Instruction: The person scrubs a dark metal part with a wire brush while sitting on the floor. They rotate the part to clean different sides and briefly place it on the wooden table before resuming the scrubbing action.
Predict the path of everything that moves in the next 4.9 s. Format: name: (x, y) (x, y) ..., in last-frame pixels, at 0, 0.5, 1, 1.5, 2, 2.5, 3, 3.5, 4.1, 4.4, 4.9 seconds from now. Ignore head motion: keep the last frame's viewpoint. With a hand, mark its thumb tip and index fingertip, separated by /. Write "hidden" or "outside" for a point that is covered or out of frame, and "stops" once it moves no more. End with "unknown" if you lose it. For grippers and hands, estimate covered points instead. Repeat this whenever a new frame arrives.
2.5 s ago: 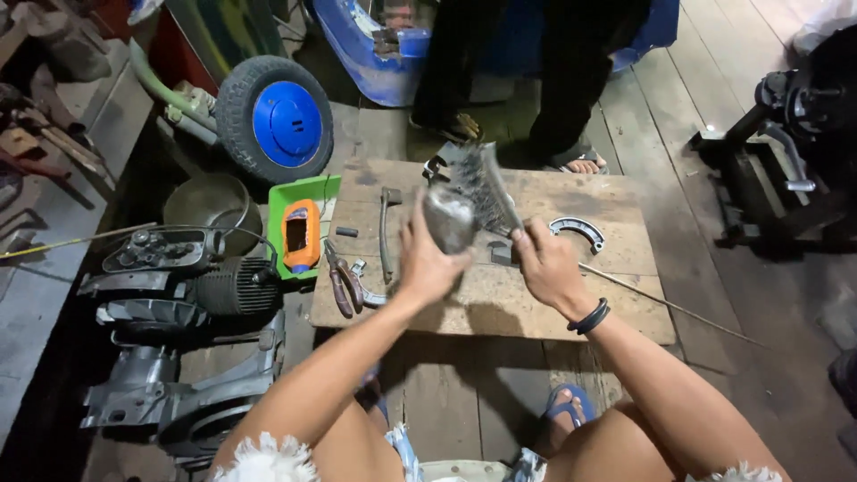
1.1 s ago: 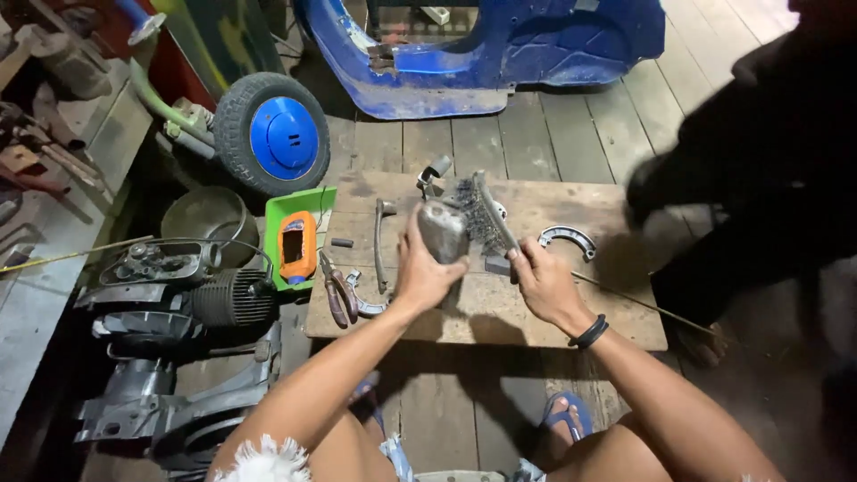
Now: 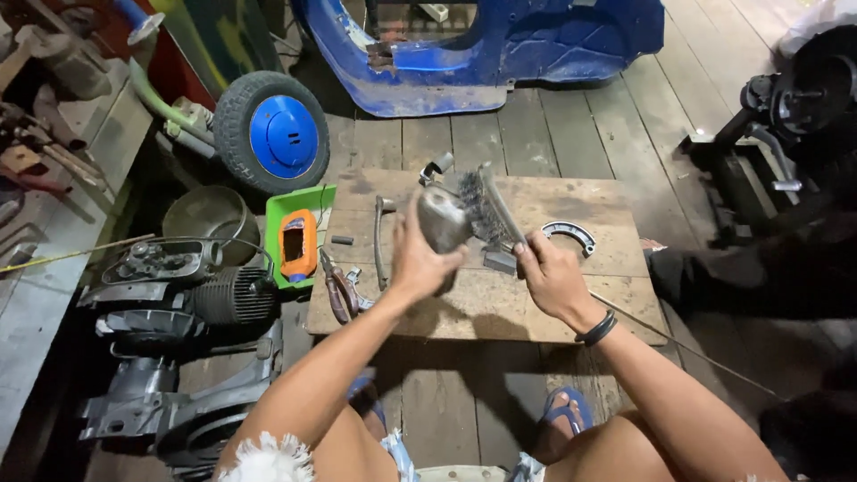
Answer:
dark metal cover: (443, 222) (449, 228) (436, 217) (451, 230) (435, 214) (456, 235) (443, 251) (438, 250) (438, 241) (420, 230) (422, 229)
wire brush with red handle: (498, 213) (496, 215) (500, 220) (498, 211) (498, 216) (502, 219) (521, 208) (677, 108) (515, 226) (513, 213) (504, 228)
left hand: (470, 255)/(420, 191) (472, 260)/(428, 196) (459, 249)/(414, 179) (467, 268)/(432, 197) (451, 251)/(412, 180) (466, 274)/(440, 201) (464, 271)/(424, 214) (456, 268)/(417, 209) (459, 260)/(416, 200) (447, 248)/(401, 193) (450, 247)/(402, 192)
right hand: (519, 247)/(517, 255) (518, 246)/(517, 255) (527, 253)/(526, 260) (521, 245)/(521, 253) (522, 248)/(523, 254) (529, 251)/(529, 259) (531, 248)/(535, 255) (622, 191)/(644, 180) (546, 263)/(547, 244) (530, 258)/(538, 237) (527, 259)/(532, 245)

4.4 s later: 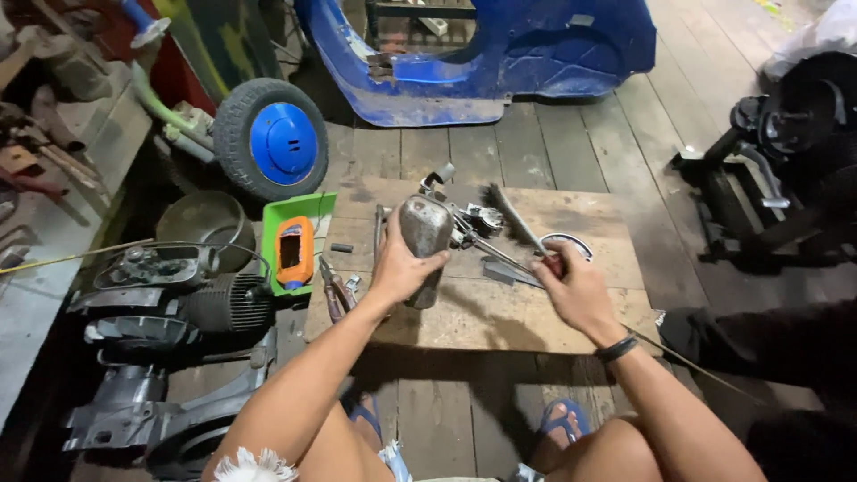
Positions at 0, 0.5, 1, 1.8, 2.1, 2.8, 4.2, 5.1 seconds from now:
dark metal cover: (426, 238) (428, 238) (436, 237) (449, 247) (450, 250) (454, 269) (458, 281) (464, 271)
wire brush with red handle: (517, 224) (508, 238) (532, 237) (525, 219) (519, 242) (505, 251) (502, 265) (536, 223)
left hand: (453, 257)/(407, 201) (456, 256)/(408, 201) (461, 255)/(412, 195) (468, 279)/(439, 201) (472, 274)/(442, 205) (475, 300)/(459, 234) (478, 316)/(461, 247) (487, 297)/(463, 237)
right hand: (534, 268)/(541, 247) (532, 270)/(535, 256) (539, 270)/(546, 269) (535, 251)/(551, 260) (534, 267)/(545, 266) (528, 276)/(540, 273) (527, 281)/(542, 281) (515, 274)/(528, 273)

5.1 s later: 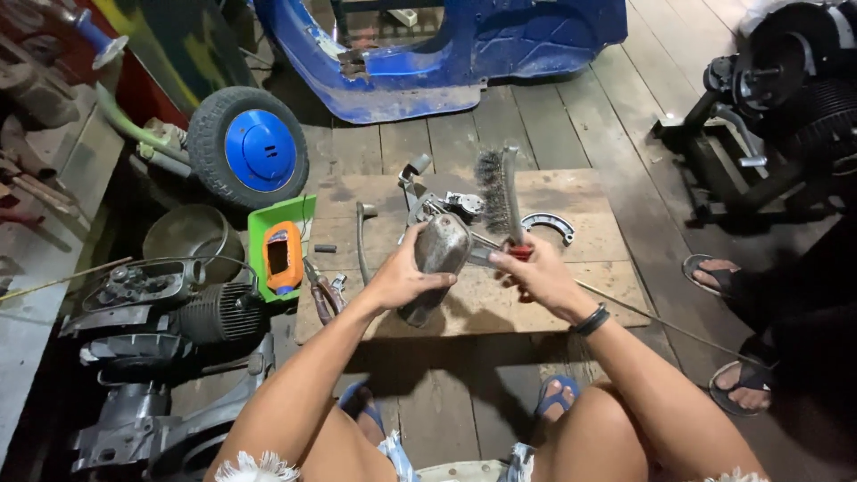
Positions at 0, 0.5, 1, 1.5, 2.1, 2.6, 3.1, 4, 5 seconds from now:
dark metal cover: (438, 258) (420, 223) (427, 217) (417, 215) (418, 214) (436, 225) (425, 218) (425, 217) (438, 218)
wire brush with red handle: (505, 204) (460, 214) (472, 206) (469, 216) (479, 217) (481, 212) (474, 213) (472, 219) (481, 216)
left hand: (462, 282)/(436, 225) (446, 253)/(401, 190) (441, 249)/(404, 180) (437, 248)/(393, 184) (434, 251)/(394, 184) (446, 264)/(413, 191) (438, 253)/(395, 181) (444, 254)/(397, 183) (452, 256)/(415, 185)
right hand: (489, 256)/(502, 254) (481, 241)/(490, 264) (497, 227)/(499, 256) (495, 234)/(499, 264) (504, 231)/(508, 264) (506, 228)/(507, 263) (497, 229)/(501, 261) (493, 235)/(505, 258) (501, 228)/(507, 256)

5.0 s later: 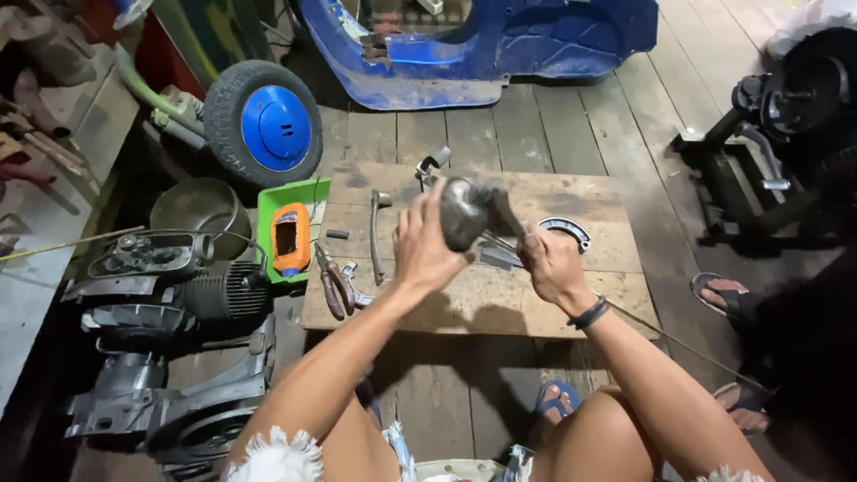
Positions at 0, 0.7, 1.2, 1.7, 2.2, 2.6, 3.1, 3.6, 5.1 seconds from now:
dark metal cover: (462, 214) (444, 207) (441, 200) (419, 201) (415, 208) (421, 210) (420, 213) (422, 212) (412, 205)
wire brush with red handle: (506, 216) (494, 218) (495, 216) (541, 205) (523, 215) (509, 215) (509, 214) (511, 213) (510, 198)
left hand: (473, 254)/(442, 178) (459, 241)/(421, 170) (464, 236)/(415, 167) (457, 225)/(397, 155) (444, 226)/(401, 163) (455, 227)/(417, 176) (443, 224)/(417, 186) (453, 228)/(408, 173) (451, 203)/(400, 180)
right hand: (526, 230)/(528, 258) (521, 234)/(528, 256) (522, 236)/(529, 260) (563, 227)/(556, 258) (544, 236)/(545, 253) (534, 237)/(538, 252) (535, 235)/(538, 249) (535, 235)/(538, 251) (515, 248)/(529, 241)

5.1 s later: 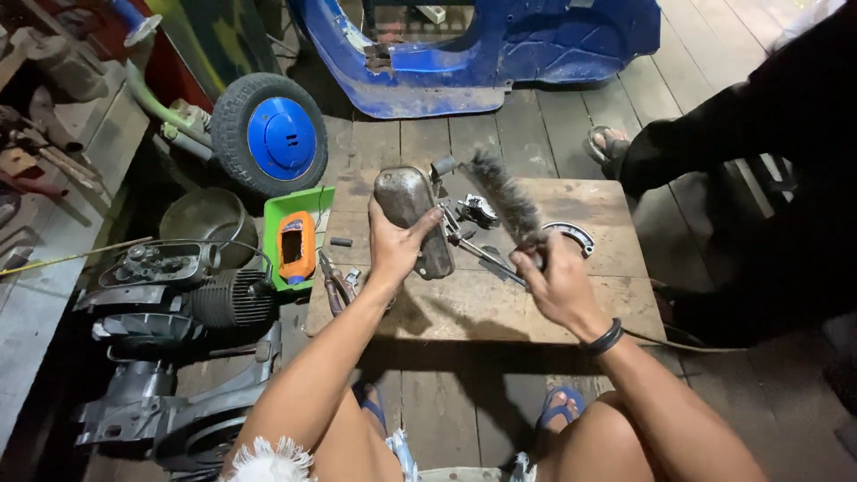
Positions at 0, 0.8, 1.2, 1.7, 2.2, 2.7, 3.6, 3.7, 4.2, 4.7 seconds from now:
dark metal cover: (411, 214) (413, 212) (415, 216) (422, 219) (409, 208) (417, 207) (457, 238) (452, 230) (436, 217) (438, 219)
wire brush with red handle: (509, 206) (482, 215) (485, 218) (490, 215) (519, 198) (495, 221) stops
left hand: (449, 211)/(400, 189) (455, 222)/(388, 186) (461, 225)/(392, 183) (461, 233)/(392, 187) (439, 232)/(382, 173) (434, 243)/(394, 174) (453, 273)/(443, 198) (453, 265)/(435, 191) (443, 250)/(415, 180) (447, 259)/(421, 186)
right hand: (515, 256)/(528, 248) (498, 268)/(510, 265) (500, 269)/(512, 269) (500, 268)/(515, 267) (531, 254)/(542, 240) (521, 266)/(528, 244) (515, 267)/(520, 254) stops

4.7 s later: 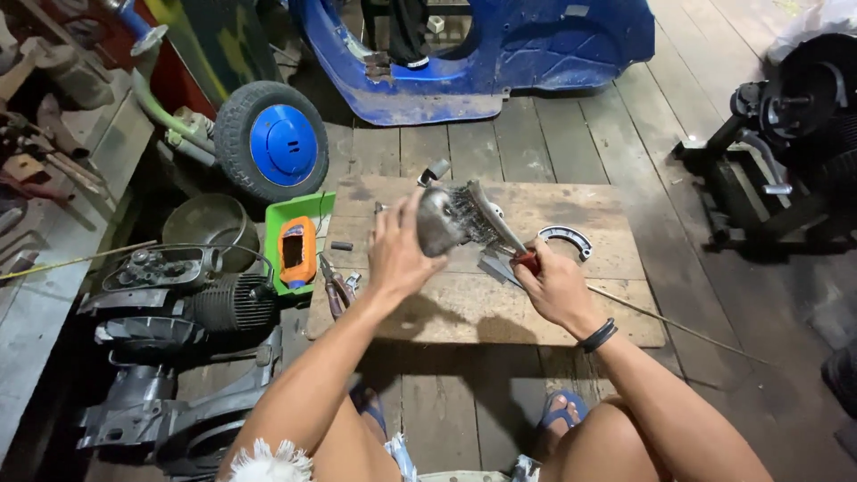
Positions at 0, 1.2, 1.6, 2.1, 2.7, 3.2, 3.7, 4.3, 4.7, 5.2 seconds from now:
dark metal cover: (438, 222) (446, 228) (447, 229) (458, 233) (440, 220) (458, 229) (449, 226) (440, 219) stops
left hand: (446, 262)/(421, 190) (451, 264)/(434, 192) (447, 262)/(430, 192) (453, 270)/(441, 201) (444, 253)/(423, 185) (457, 270)/(440, 201) (451, 259)/(433, 191) (445, 258)/(419, 187) stops

